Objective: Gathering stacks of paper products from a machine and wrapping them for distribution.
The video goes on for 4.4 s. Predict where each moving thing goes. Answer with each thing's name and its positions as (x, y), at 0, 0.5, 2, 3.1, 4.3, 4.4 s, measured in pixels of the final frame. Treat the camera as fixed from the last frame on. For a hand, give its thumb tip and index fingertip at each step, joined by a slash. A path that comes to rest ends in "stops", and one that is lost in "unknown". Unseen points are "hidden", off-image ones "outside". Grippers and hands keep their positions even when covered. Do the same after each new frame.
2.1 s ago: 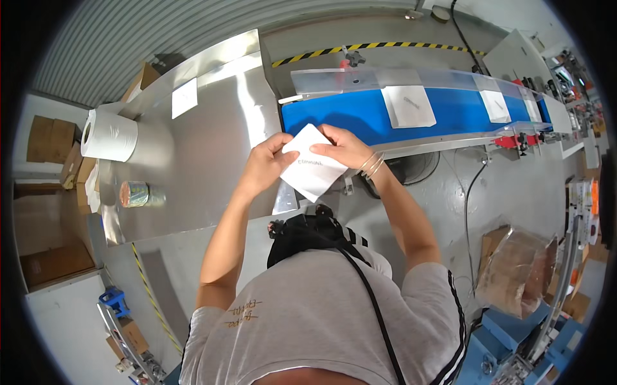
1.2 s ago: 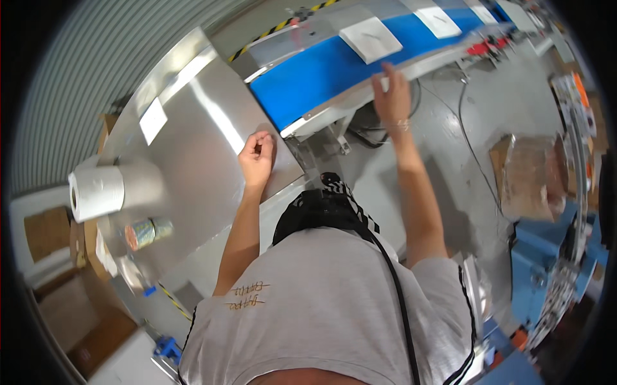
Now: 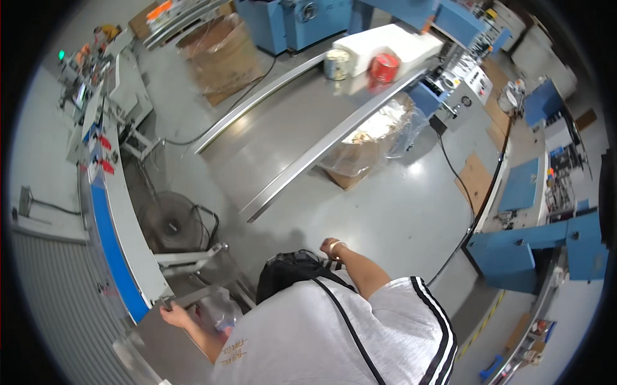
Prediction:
left hand: (170, 303)/(160, 305) (272, 163)/(262, 150) (321, 107)/(323, 109) (274, 119)/(276, 125) (311, 105)/(311, 107) (313, 104)/(313, 107)
right hand: (320, 250)/(322, 248) (375, 250)/(375, 254) (388, 190)/(387, 189) (398, 165)/(397, 170) (396, 171)/(394, 172) (395, 172)/(393, 172)

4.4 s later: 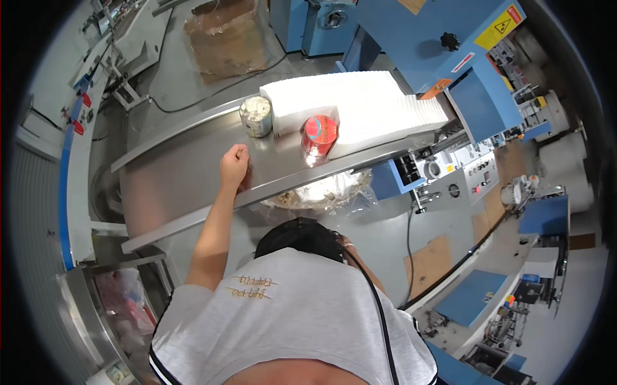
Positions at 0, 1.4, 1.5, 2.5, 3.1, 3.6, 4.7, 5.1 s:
silver can with cream filling: (256, 116) (256, 116) (256, 116) (256, 116) (256, 116) (256, 116) (255, 123) (251, 159)
left hand: (245, 150)/(246, 151) (263, 152)/(264, 155) (267, 153)/(267, 156) (266, 156)/(267, 155) (241, 150)/(243, 152) (226, 150)/(228, 154) (258, 104)/(255, 102) (259, 108)/(261, 116)
right hand: (331, 242)/(331, 240) (310, 262)/(313, 260) (310, 263)/(313, 262) (331, 252)/(330, 248) (286, 182)/(284, 172) (279, 185)/(275, 178) (279, 180)/(277, 174) (297, 153)/(300, 136)

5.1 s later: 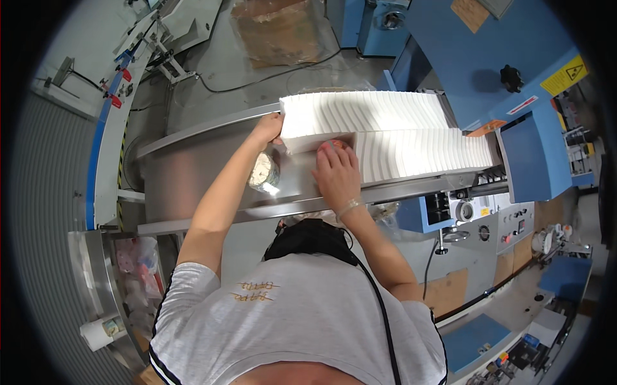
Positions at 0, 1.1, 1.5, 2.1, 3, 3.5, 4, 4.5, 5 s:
long row of white folded napkins: (362, 114) (360, 117) (355, 119) (356, 119) (350, 118) (348, 119) (338, 114) (250, 130) (248, 135)
left hand: (286, 115)/(288, 123) (305, 117)/(296, 112) (289, 113)/(292, 115) (293, 115)/(291, 117) (291, 113)/(288, 114) (299, 113)/(298, 114) (296, 113)/(288, 114) (199, 134)/(210, 131) (200, 138)/(206, 131)
right hand: (312, 176)/(317, 158) (431, 106)/(434, 104) (432, 101)/(434, 103) (433, 99)/(433, 101) (414, 96)/(427, 108) (408, 101)/(423, 118) (390, 103)/(409, 112) (285, 111)/(314, 116) (300, 125)/(320, 141)

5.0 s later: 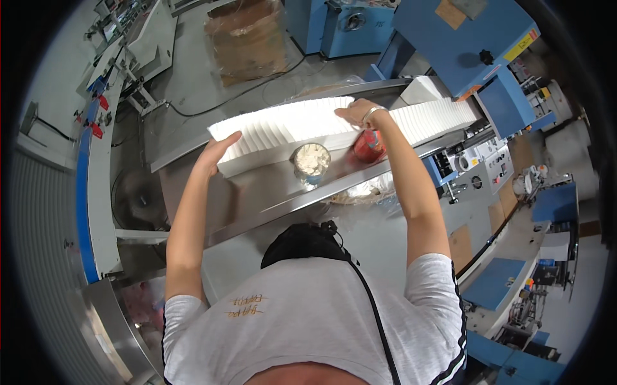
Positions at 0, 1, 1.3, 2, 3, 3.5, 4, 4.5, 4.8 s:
long row of white folded napkins: (284, 127) (285, 130) (270, 140) (270, 145) (275, 146) (275, 142) (274, 140) stops
silver can with cream filling: (311, 163) (300, 167) (351, 128) (401, 104) (407, 98) stops
left hand: (241, 132)/(235, 130) (230, 139)/(217, 137) (216, 147)/(211, 147) (210, 153)/(203, 154) (211, 153)/(205, 155) (215, 150)/(208, 153) (212, 146)/(206, 152) stops
right hand: (336, 111)/(357, 121) (299, 182)/(307, 152) (352, 144)/(373, 101) (413, 95)/(417, 91) (436, 120)/(437, 118) (449, 166)/(446, 160) (432, 134)/(431, 129) (439, 151)/(442, 152) (431, 184)/(428, 177)

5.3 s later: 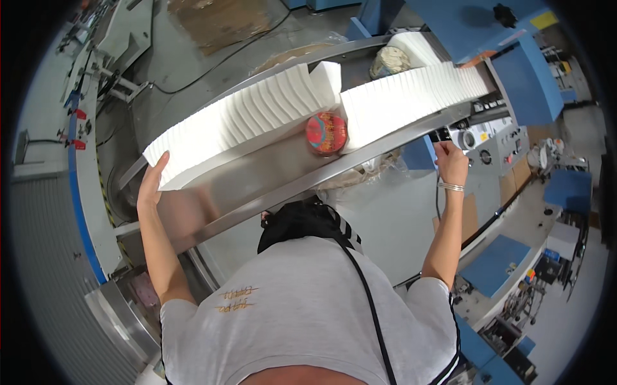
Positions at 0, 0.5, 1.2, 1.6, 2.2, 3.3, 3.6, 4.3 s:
long row of white folded napkins: (241, 120) (240, 118) (225, 127) (211, 135) (171, 188) (185, 201) (180, 200) (108, 319)
left hand: (165, 153)/(166, 150) (168, 151)/(167, 144) (172, 150)/(171, 141) (176, 146)/(180, 137) (144, 193)/(147, 183) (166, 199)/(170, 186) (166, 200)/(169, 187) (115, 300)/(109, 291)
right hand: (439, 150)/(441, 142) (430, 106)/(401, 97) (334, 71)/(338, 73) (297, 63)/(320, 74) (233, 129)/(256, 130) (247, 173)/(244, 152) (247, 163)/(251, 140) (109, 236)/(105, 215)

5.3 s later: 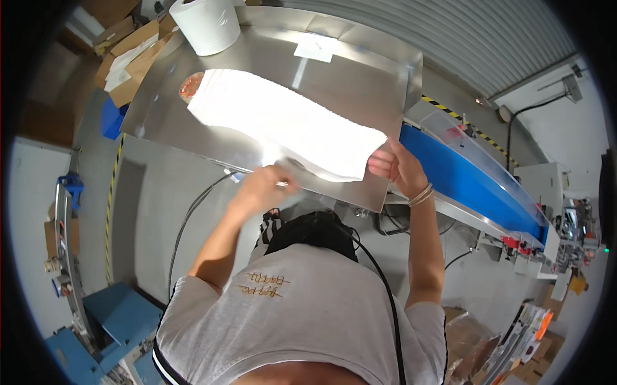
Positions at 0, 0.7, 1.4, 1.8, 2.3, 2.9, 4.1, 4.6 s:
long row of white folded napkins: (284, 122) (279, 125) (280, 122) (277, 120) (278, 121) (271, 118) stops
small white printed napkin stack: hidden hidden hidden hidden hidden (418, 158) (532, 195) (532, 195)
left hand: (291, 181)/(283, 178) (362, 172)/(312, 162) (361, 161)/(305, 158) (372, 170)/(346, 140) (355, 158)/(363, 140) (354, 157)/(355, 136) (337, 154)/(347, 140) (332, 147)/(336, 128)
right hand: (389, 140)/(378, 138) (362, 151)/(352, 120) (371, 146)/(353, 114) (369, 142)/(358, 116) (373, 146)/(373, 126) (399, 144)/(397, 142) (414, 148)/(428, 132) (420, 145)/(424, 145)

